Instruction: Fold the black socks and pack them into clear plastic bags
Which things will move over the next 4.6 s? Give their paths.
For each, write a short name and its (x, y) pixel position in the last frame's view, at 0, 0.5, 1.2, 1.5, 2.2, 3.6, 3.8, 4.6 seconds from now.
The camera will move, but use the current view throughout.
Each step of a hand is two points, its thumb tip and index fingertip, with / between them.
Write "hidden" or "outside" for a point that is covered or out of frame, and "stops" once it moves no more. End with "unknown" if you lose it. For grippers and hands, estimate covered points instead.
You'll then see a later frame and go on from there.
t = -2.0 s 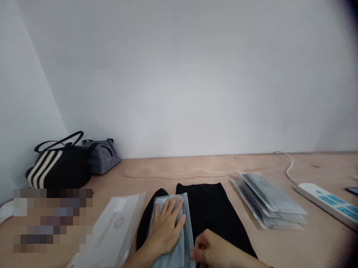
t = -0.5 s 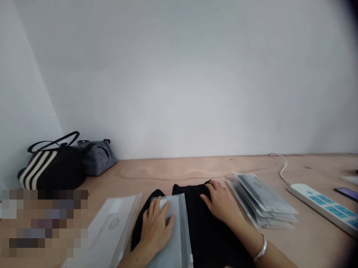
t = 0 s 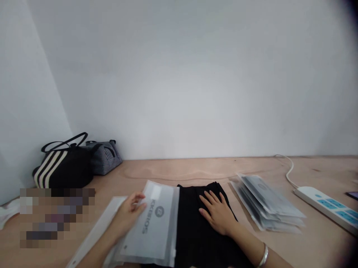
frosted plastic zip bag with logo: (151, 223) (133, 225) (106, 228) stops
black fabric garment: (211, 199) (212, 199) (212, 199) (211, 199) (198, 198) (185, 201) (184, 198) (184, 202)

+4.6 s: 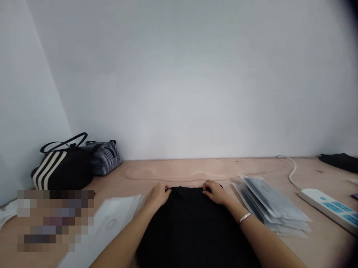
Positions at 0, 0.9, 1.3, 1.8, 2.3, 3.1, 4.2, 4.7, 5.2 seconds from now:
frosted plastic zip bag with logo: (274, 198) (274, 198) (274, 198) (273, 199) (213, 187) (176, 240) stops
black fabric garment: (187, 206) (195, 247) (194, 243) (197, 241) stops
left hand: (171, 189)/(170, 186) (182, 240)/(182, 216) unknown
right hand: (205, 191)/(204, 190) (201, 239)/(199, 211) (202, 236)/(198, 211) (252, 187)/(250, 182) (223, 195)/(212, 184) (203, 237)/(197, 211) (190, 208)/(191, 214) (195, 251)/(199, 261) (199, 264)/(205, 267)

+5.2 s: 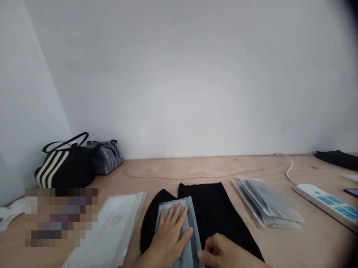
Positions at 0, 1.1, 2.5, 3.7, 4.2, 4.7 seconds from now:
frosted plastic zip bag with logo: (179, 233) (179, 235) (111, 226) (112, 223) stops
black fabric garment: hidden hidden (212, 195) (200, 194) stops

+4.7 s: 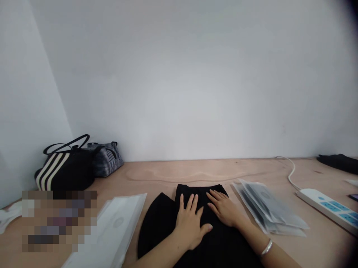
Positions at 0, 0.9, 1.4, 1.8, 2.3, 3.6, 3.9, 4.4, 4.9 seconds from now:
black fabric garment: (200, 201) (190, 205) (189, 207) (195, 222) (194, 235) (189, 226) (190, 231) (195, 235) (195, 235)
left hand: (213, 224)/(206, 204) (182, 212)/(176, 198) (168, 189)/(167, 185) (156, 225)/(159, 222) (187, 254)/(183, 223) unknown
right hand: (209, 205)/(206, 194) (209, 204)/(207, 194) (217, 190)/(211, 187) (243, 222)/(238, 222) (207, 249)/(202, 215) (182, 189)/(180, 184) (172, 206)/(176, 192) (235, 189)/(240, 183) (249, 193)/(248, 186)

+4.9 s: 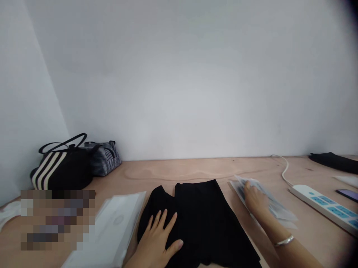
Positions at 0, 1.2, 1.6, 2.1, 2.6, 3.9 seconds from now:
frosted plastic zip bag with logo: (266, 199) (176, 234) (176, 233) (175, 235) (176, 238) (176, 238)
left hand: (181, 241)/(176, 214) (199, 247)/(192, 211) (191, 232)/(189, 211) (190, 231)/(187, 211) unknown
right hand: (246, 190)/(245, 183) (201, 217)/(200, 202) (195, 202)/(195, 207) (187, 205)/(189, 210) (197, 243)/(197, 250) (195, 220)/(189, 218)

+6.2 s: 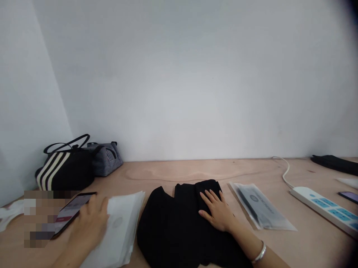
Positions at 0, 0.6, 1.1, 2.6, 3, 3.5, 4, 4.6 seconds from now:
black fabric garment: (209, 195) (208, 197) (195, 195) (184, 198) (188, 200) (189, 203) (188, 204) (188, 223)
left hand: (105, 207)/(108, 199) (185, 231)/(176, 211) (183, 232)/(171, 209) (163, 206)/(150, 195) (177, 205)/(174, 189) (171, 187)/(169, 182) (166, 182)/(166, 184) (177, 220)/(176, 203)
right hand: (201, 212)/(200, 194) (223, 200)/(217, 196) (187, 213)/(177, 196) (224, 208)/(203, 196) (215, 209)/(208, 198) (213, 191)/(203, 188) (218, 185)/(209, 182) (197, 215)/(196, 200)

